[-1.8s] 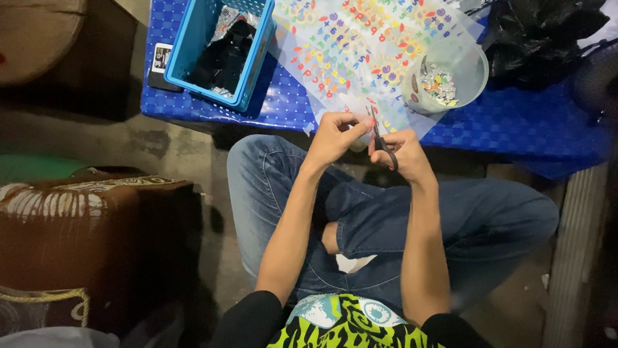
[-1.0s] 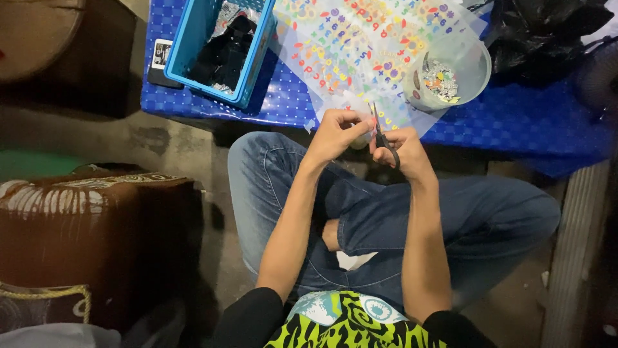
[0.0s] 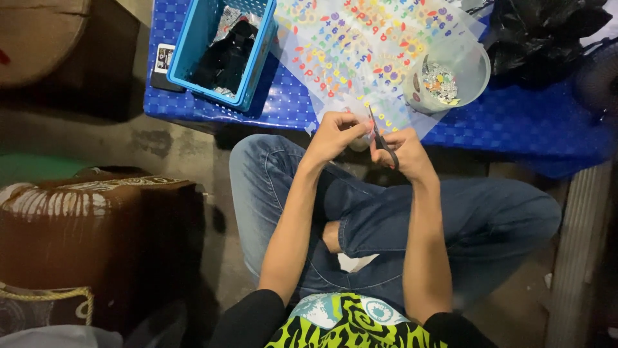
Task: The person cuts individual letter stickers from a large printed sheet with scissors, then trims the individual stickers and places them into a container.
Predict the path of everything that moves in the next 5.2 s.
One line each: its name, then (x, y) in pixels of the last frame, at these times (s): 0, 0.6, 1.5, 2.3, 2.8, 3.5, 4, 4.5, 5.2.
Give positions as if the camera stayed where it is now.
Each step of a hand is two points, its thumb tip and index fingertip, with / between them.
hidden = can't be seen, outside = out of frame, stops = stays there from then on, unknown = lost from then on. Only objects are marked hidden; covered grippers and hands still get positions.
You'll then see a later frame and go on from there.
black-handled scissors: (378, 137) (396, 118) (485, 96) (440, 104) (409, 101) (403, 111) (397, 109) (386, 118) (363, 121)
small cut-out letter sticker: (371, 124) (380, 118) (457, 87) hidden hidden hidden hidden hidden hidden
translucent strip with pale letters: (365, 133) (378, 106) (375, 113) (369, 110) hidden hidden hidden hidden hidden
sticker strip with red letters abcdef: hidden hidden hidden hidden (353, 70) (363, 102) (365, 101) (355, 84) (354, 90)
left hand: (367, 128)/(365, 135) (367, 111)/(366, 119) (355, 105)/(357, 122) (349, 121)/(345, 99) (337, 88)/(336, 90) (369, 117)/(368, 117) (366, 119)/(360, 128) (349, 104)/(347, 117) (365, 126)/(357, 105)
right hand: (365, 157)/(376, 159) (370, 128)/(376, 124) (464, 82)/(474, 88) (422, 92)/(426, 94) (388, 99)/(399, 90) (379, 106)/(389, 107) (372, 106)/(384, 104) (364, 111)/(365, 125) (357, 121)/(356, 126)

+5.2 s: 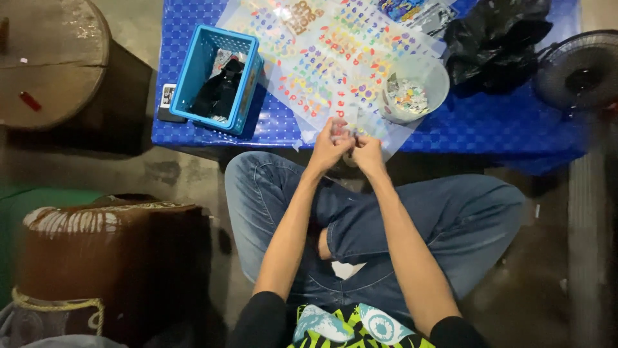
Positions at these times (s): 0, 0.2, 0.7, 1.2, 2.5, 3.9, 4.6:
black-handled scissors: (355, 141) (352, 139) (346, 124) (359, 133) (370, 124) (345, 139) (348, 136)
sticker strip with red letters abcdef: (340, 112) (334, 112) (335, 106) (340, 115) (337, 107) (319, 123) (321, 122)
left hand: (354, 142)/(345, 126) (345, 129)/(340, 121) (348, 136)/(343, 115) (345, 129)/(346, 131) (331, 115)/(335, 122) (335, 120)/(328, 120) (343, 119)/(339, 120)
right hand: (349, 141)/(350, 146) (335, 141)/(344, 145) (346, 141)/(346, 125) (350, 139)/(354, 134) (349, 130)/(359, 125) (326, 150)/(341, 147) (332, 150)/(341, 155)

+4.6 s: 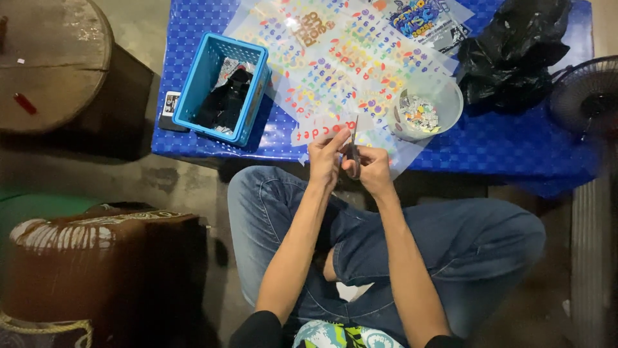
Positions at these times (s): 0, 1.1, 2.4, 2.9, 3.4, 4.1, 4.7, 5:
left hand: (348, 129)/(344, 130) (347, 131)/(343, 139) (349, 137)/(342, 140) (351, 137)/(343, 143) (350, 141)/(341, 143) (353, 144)/(344, 146) (346, 142)/(336, 146) (347, 145)/(338, 147)
right hand: (337, 162)/(345, 166) (339, 160)/(353, 169) (343, 164)/(352, 169) (348, 167)/(353, 168) (354, 171)/(358, 169) (353, 173)/(361, 173) stops

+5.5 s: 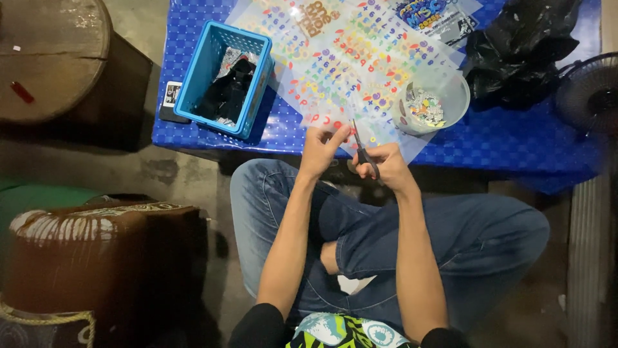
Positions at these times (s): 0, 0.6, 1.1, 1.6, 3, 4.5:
sticker strip with red letters abcdef: (328, 122) (322, 120) (325, 116) (331, 112) (336, 111) (350, 111)

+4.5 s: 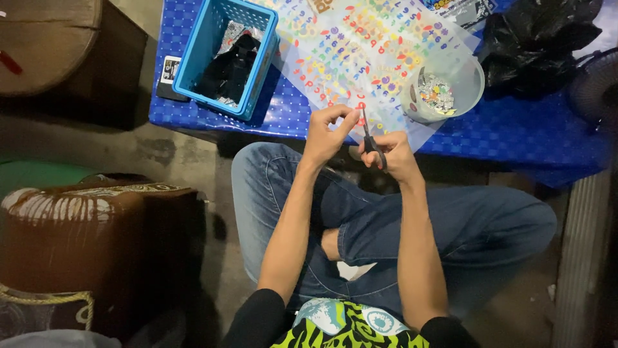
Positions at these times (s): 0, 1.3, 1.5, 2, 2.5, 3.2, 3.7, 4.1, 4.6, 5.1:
black-handled scissors: (368, 138) (368, 129) (369, 129) (370, 127) (368, 127) (370, 138) (375, 150) (378, 134) (369, 133) (371, 132)
sticker strip with red letters abcdef: (358, 96) (358, 91) (356, 92) (353, 95) (351, 96) (353, 100) (363, 105) (374, 103) (379, 100) (381, 99)
left hand: (358, 113)/(358, 124) (362, 114)/(360, 121) (363, 114)/(359, 124) (366, 115)/(361, 125) (367, 115)/(365, 124) (363, 121)/(356, 133) (361, 133)/(352, 144) (357, 113)/(362, 119) (365, 113)/(365, 120) (367, 115)/(369, 123)
right hand: (362, 157)/(362, 155) (374, 142)/(355, 150) (380, 143)/(354, 149) (376, 141)/(359, 152) (373, 141)/(355, 144) (374, 154)/(358, 151) (382, 170)/(375, 168) (366, 152)/(365, 146) (352, 149)/(365, 154) (356, 149)/(364, 156)

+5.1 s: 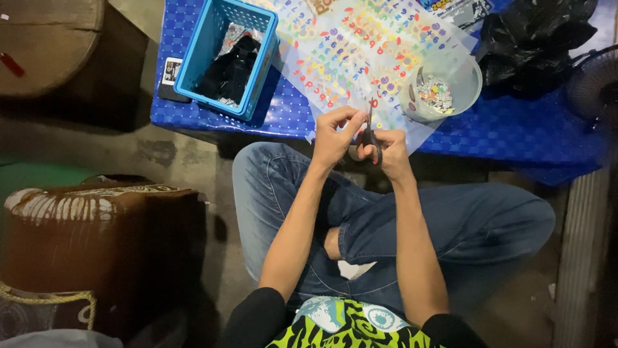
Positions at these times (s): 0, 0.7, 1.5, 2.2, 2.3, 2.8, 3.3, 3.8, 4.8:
sticker strip with red letters abcdef: (379, 99) (381, 112) (386, 110) (383, 128) (381, 129) (379, 131) (380, 124) (378, 121) (378, 113)
right hand: (354, 149)/(363, 156) (366, 159)/(369, 159) (359, 150)/(364, 148) (357, 158)/(365, 157) (356, 157)/(366, 159) (356, 157)/(365, 159) (359, 148)/(356, 152) stops

